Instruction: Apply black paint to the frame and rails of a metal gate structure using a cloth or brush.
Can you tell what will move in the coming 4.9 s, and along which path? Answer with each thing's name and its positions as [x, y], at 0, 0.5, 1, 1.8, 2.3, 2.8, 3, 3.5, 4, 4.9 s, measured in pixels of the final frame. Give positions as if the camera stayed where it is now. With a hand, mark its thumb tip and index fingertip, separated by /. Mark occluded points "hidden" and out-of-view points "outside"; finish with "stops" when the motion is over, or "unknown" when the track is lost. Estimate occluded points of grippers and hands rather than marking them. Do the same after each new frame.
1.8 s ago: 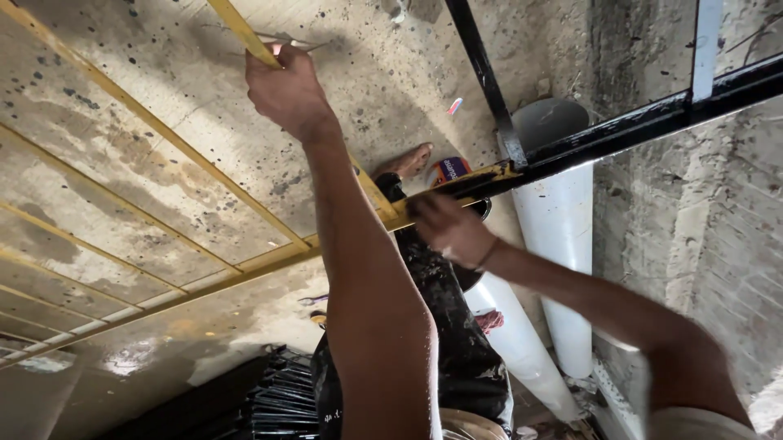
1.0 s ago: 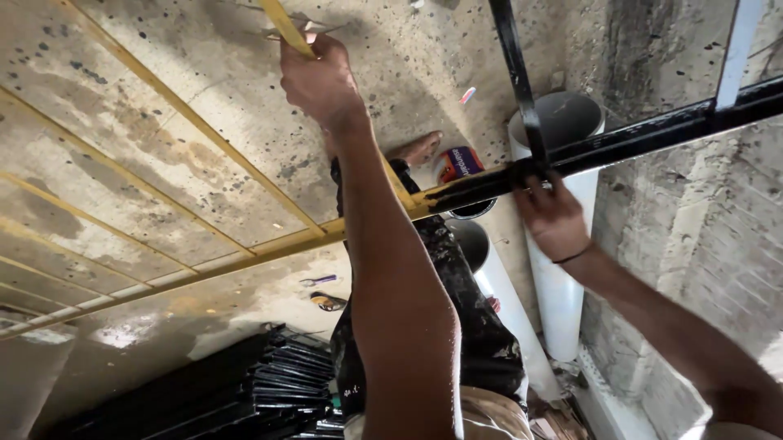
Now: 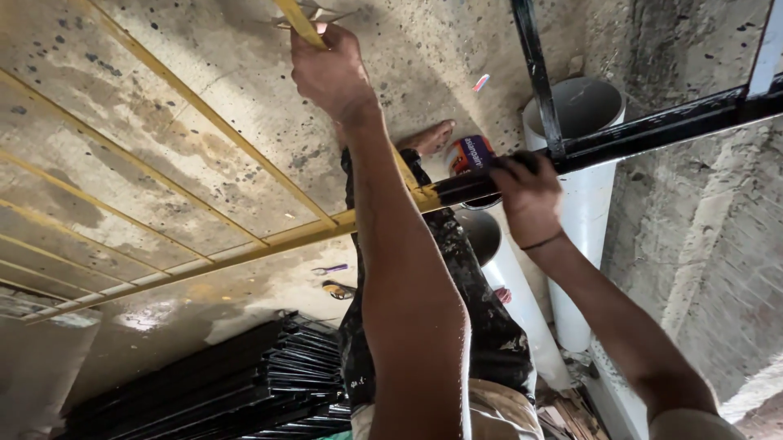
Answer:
black paint-soaked cloth: [519, 165] [455, 189] [463, 184] [498, 174] [428, 205] [505, 141] [453, 165] [448, 168] [457, 168] [461, 173]
left hand: [323, 26]/[319, 27] [327, 22]/[324, 21] [348, 16]/[345, 13] outside/[327, 14] [299, 5]/[313, 22] [304, 0]/[312, 14] outside/[312, 4] outside/[319, 16] outside/[333, 12] outside/[324, 4]
right hand: [493, 185]/[481, 170] [456, 208]/[447, 194] [468, 206]/[454, 187] [519, 170]/[509, 161] [426, 218]/[425, 201] [503, 159]/[502, 134] [465, 173]/[459, 155] [443, 178]/[444, 164] [455, 189]/[451, 165] [454, 198]/[453, 181]

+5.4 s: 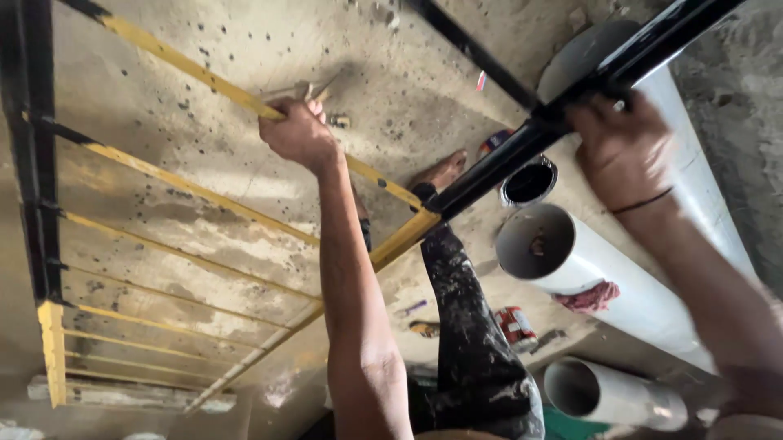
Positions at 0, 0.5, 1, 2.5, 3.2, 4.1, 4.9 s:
black paint-soaked cloth: [596, 98] [527, 137] [460, 192] [548, 119] [552, 144] [453, 178] [560, 222]
left hand: [289, 93]/[295, 102] [283, 101]/[289, 116] [264, 116]/[279, 123] [265, 133]/[278, 142] [276, 115]/[287, 128] [302, 145]/[258, 125] [322, 263]/[309, 252]
right hand: [583, 131]/[561, 114] [513, 173]/[494, 150] [455, 230]/[451, 212] [558, 127]/[544, 109] [534, 165]/[532, 147] [450, 201]/[443, 185] [565, 217]/[567, 207]

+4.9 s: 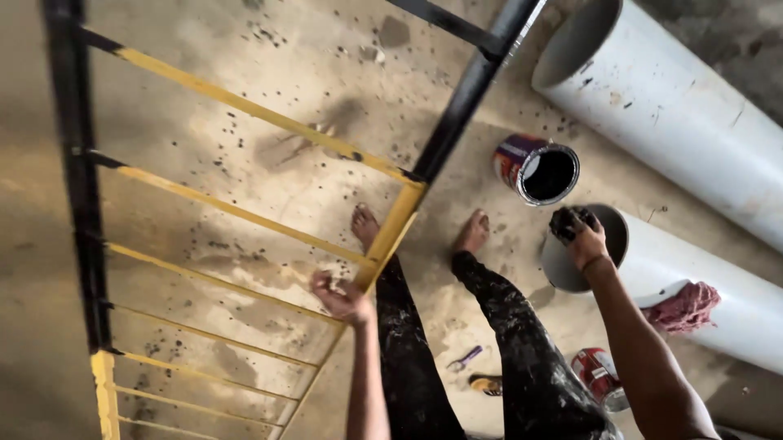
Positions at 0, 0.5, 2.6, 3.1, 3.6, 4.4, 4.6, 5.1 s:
black paint-soaked cloth: [568, 221] [542, 171] hidden hidden hidden [538, 176] [526, 184] [508, 175]
left hand: [338, 283]/[325, 273] [327, 284]/[306, 274] [340, 280]/[327, 265] [345, 284]/[333, 268] [348, 286]/[339, 272] [348, 294]/[341, 279] [350, 295]/[341, 280] [343, 298]/[333, 286]
right hand: [571, 215]/[570, 205] [537, 177]/[539, 167] unknown

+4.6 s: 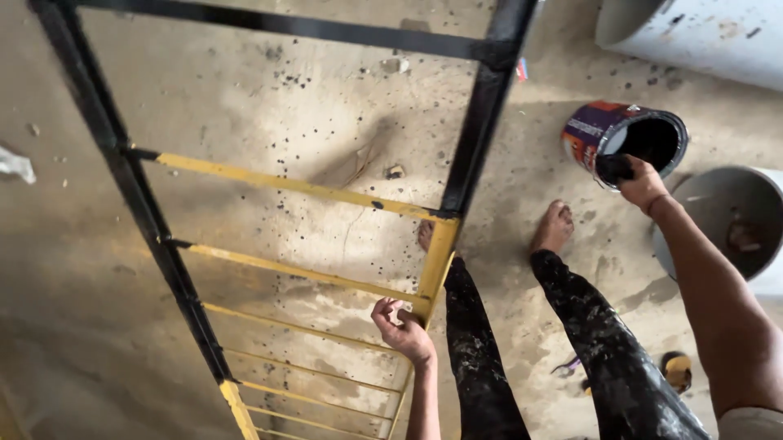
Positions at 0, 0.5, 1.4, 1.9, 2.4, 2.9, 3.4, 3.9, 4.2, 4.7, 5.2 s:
black paint-soaked cloth: [614, 167] [589, 157] [659, 158] [616, 248] [466, 289] [449, 303] [443, 320] [439, 333] [490, 288] [618, 222] [492, 268]
left hand: [400, 313]/[390, 299] [394, 316]/[383, 303] [404, 308]/[393, 296] [592, 363]/[589, 338] [555, 283]/[549, 276] [551, 268]/[543, 251] [570, 253]/[560, 242] [545, 264]/[546, 257] [568, 257]/[566, 250] [554, 260]/[555, 254] [558, 261]/[558, 255]
right hand: [616, 179]/[613, 160] [593, 175]/[585, 154] [651, 157]/[638, 141] [629, 247]/[613, 234] [473, 313]/[451, 301] [458, 318]/[437, 312] [450, 331]/[438, 329] [455, 353]/[436, 343] [498, 301]/[477, 298] [611, 245]/[591, 237] [512, 280]/[483, 280]

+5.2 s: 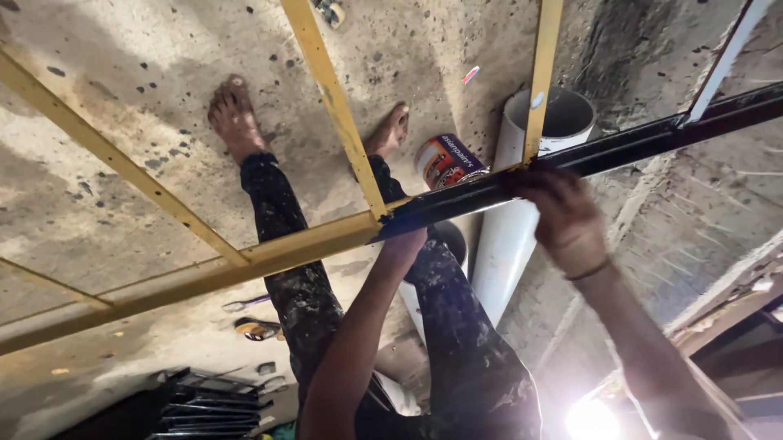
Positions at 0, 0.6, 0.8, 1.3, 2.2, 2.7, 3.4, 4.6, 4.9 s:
black paint-soaked cloth: [538, 181] [521, 186] [571, 166] [529, 180] [391, 219] [412, 213] [401, 213] [514, 190] [538, 174]
left hand: [424, 212]/[427, 208] [425, 211]/[424, 211] [423, 214]/[426, 213] [421, 217]/[424, 214] [431, 218]/[432, 214] [435, 216]/[438, 210] [431, 216]/[436, 210] [428, 217]/[432, 212] [460, 266]/[453, 249]
right hand: [543, 200]/[516, 188] [520, 209]/[514, 192] [555, 212]/[540, 178] [533, 194]/[519, 182] [400, 245]/[376, 230] [423, 233]/[403, 218] [415, 236]/[396, 225] [524, 214]/[506, 199] [525, 204]/[502, 186]

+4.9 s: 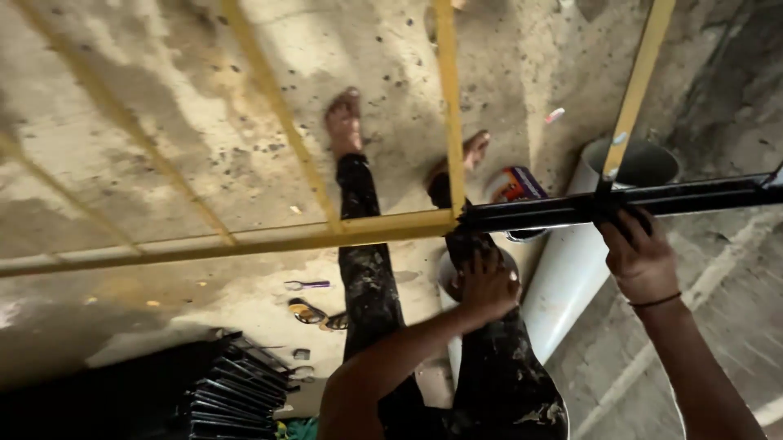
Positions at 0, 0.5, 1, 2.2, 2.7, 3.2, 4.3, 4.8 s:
black paint-soaked cloth: [621, 219] [516, 203] [515, 191] [430, 198] [418, 203] [403, 213] [419, 217] [439, 204]
left hand: [518, 293]/[514, 276] [527, 433]/[537, 397] [577, 398]/[554, 279] [330, 16]/outside [319, 20]/outside [332, 24]/[313, 14] [337, 3]/[333, 0] [348, 6]/outside
right hand: [601, 245]/[581, 224] [505, 216]/[511, 193] [533, 210]/[515, 177] [435, 209]/[428, 199] [414, 228]/[406, 212] [406, 234]/[399, 220] [418, 245]/[405, 221] [451, 217]/[452, 204]

